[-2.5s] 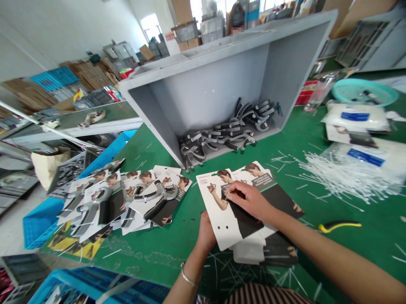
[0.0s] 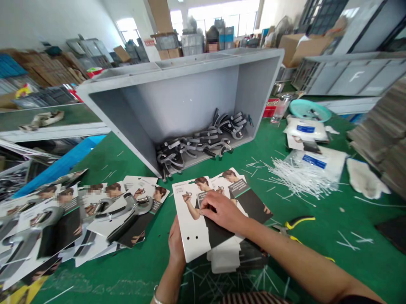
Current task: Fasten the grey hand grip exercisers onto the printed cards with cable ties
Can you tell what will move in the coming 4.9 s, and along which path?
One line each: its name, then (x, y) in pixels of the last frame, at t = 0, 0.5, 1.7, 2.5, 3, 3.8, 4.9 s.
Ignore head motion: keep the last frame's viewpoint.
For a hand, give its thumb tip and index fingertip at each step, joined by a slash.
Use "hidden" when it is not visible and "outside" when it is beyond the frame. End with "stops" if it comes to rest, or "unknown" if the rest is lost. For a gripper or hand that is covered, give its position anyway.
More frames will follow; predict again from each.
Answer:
printed backing card: (199, 219) (206, 212) (220, 226) (216, 213) (215, 232) stops
white cable tie: hidden hidden (213, 212) (223, 222) (206, 203) (213, 194) hidden
left hand: (187, 213)/(194, 215) (199, 216)/(195, 203) (210, 222)/(212, 226) (196, 226)/(198, 222) (203, 213)/(203, 211) (192, 208)/(196, 208) (197, 232)/(195, 232)
right hand: (200, 212)/(204, 211) (233, 198)/(230, 199) (226, 208)/(220, 207) (223, 212)/(226, 219) (202, 194)/(202, 197) (208, 199)/(206, 201) (203, 204)/(201, 208)

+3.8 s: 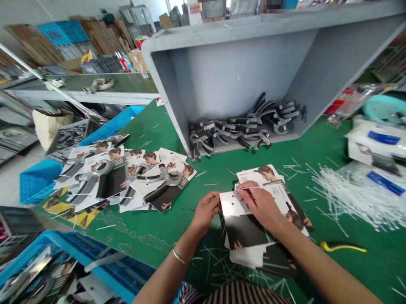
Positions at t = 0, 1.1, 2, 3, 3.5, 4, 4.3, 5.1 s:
printed backing card: (242, 221) (244, 224) (243, 224) (243, 222) (244, 224) (244, 225) (245, 226) (245, 230)
left hand: (222, 195)/(224, 196) (222, 219)/(219, 218) (233, 206)/(229, 206) (233, 207)/(229, 200) (231, 206)/(229, 204) (224, 222)/(228, 223) (234, 212)/(236, 208) (228, 200)/(228, 195)
right hand: (242, 191)/(238, 192) (236, 195)/(233, 198) (234, 196)/(232, 199) (235, 194)/(232, 198) (236, 195)/(235, 197) (232, 198)/(232, 200) (233, 198)/(232, 199) (232, 207)/(233, 209)

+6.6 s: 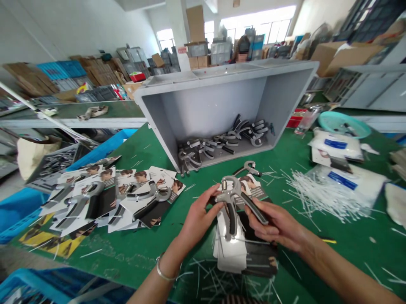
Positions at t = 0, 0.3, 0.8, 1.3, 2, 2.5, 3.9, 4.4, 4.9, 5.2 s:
printed backing card: (240, 215) (240, 215) (242, 221) (241, 218) (241, 218) (242, 219) (237, 220) (235, 222) stops
grey hand grip exerciser: (236, 203) (241, 215) (239, 221) (239, 220) (239, 221) (239, 221) (234, 223) stops
left hand: (223, 206)/(219, 184) (230, 215)/(232, 206) (240, 207)/(243, 205) (239, 208)/(243, 207) (239, 208)/(243, 207) (239, 211)/(241, 211) (236, 249)/(225, 226) (217, 239)/(221, 233) (224, 237)/(227, 234) (224, 238)/(226, 236)
right hand: (254, 200)/(247, 214) (254, 208)/(260, 224) (241, 218)/(242, 221) (243, 213)/(243, 218) (241, 216)/(241, 220) (241, 212)/(241, 216) (243, 242)/(242, 243) (233, 246)/(233, 249) (232, 236)/(229, 236) (234, 240)/(235, 243)

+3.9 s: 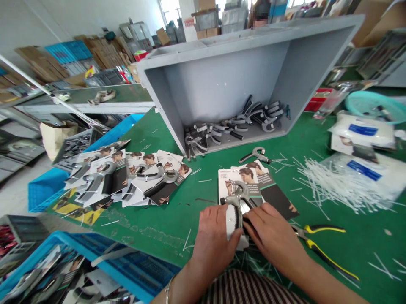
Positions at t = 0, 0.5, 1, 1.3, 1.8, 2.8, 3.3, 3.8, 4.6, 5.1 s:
left hand: (240, 229)/(231, 207) (222, 219)/(226, 214) (229, 217)/(232, 215) (229, 218)/(231, 217) (230, 220)/(232, 221) (229, 219)/(228, 218) (230, 220)/(230, 221) (227, 213)/(226, 211) (229, 216)/(229, 216) (230, 217)/(229, 217)
right hand: (247, 223)/(246, 224) (237, 226)/(237, 229) (236, 217)/(234, 217) (238, 221)/(240, 223) (233, 223)/(238, 227) (235, 221)/(237, 225) (235, 220)/(236, 223) (238, 219)/(236, 218) (236, 218)/(235, 221) (237, 219)/(235, 221)

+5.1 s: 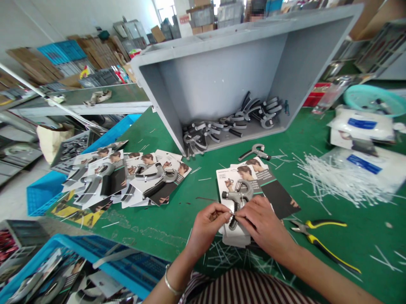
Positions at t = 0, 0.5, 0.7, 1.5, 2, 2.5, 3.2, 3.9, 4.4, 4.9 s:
printed backing card: (240, 203) (239, 202) (239, 202) (239, 203) (238, 202) (238, 201) (240, 206) (227, 214) (237, 205) (236, 207)
grey hand grip exerciser: (238, 202) (238, 201) (237, 202) (237, 202) (235, 200) (232, 199) (238, 206) (226, 213) (233, 214) (233, 215)
yellow and black cutting pliers: (311, 233) (311, 233) (311, 233) (311, 233) (311, 233) (311, 233) (311, 233) (291, 241) (271, 250) (258, 244)
left hand: (230, 215)/(230, 215) (230, 217)/(230, 218) (229, 217)/(228, 218) (228, 221)/(232, 223) (221, 217)/(222, 227) (224, 219)/(225, 207) (222, 218)/(225, 209) (214, 207)/(220, 206) (222, 206)/(223, 205) (222, 209)/(222, 211)
right hand: (237, 217)/(236, 219) (238, 219)/(235, 220) (237, 219)/(235, 221) (233, 220)/(232, 220) (229, 220)/(232, 223) (223, 215)/(222, 219) (285, 219)/(279, 222) unknown

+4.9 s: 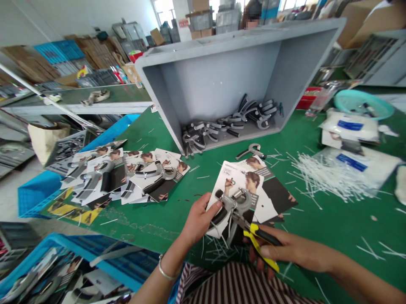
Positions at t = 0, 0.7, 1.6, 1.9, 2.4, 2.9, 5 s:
printed backing card: (233, 201) (234, 202) (233, 202) (230, 203) (233, 203) (232, 205) (159, 178)
grey hand grip exerciser: (230, 209) (231, 209) (231, 209) (230, 210) (231, 210) (230, 207) (160, 179)
yellow and black cutting pliers: (254, 234) (261, 237) (256, 230) (259, 229) (256, 226) (250, 231) (309, 222)
left hand: (221, 202)/(220, 205) (221, 202)/(219, 207) (220, 202)/(221, 204) (220, 201)/(221, 204) (221, 202)/(222, 205) (221, 199)/(221, 202) (144, 174)/(150, 164)
right hand: (264, 253)/(247, 243) (270, 252)/(252, 241) (262, 242)/(252, 238) (268, 242)/(259, 240) (261, 236)/(257, 237) (251, 240)/(253, 240) (300, 236)/(312, 218)

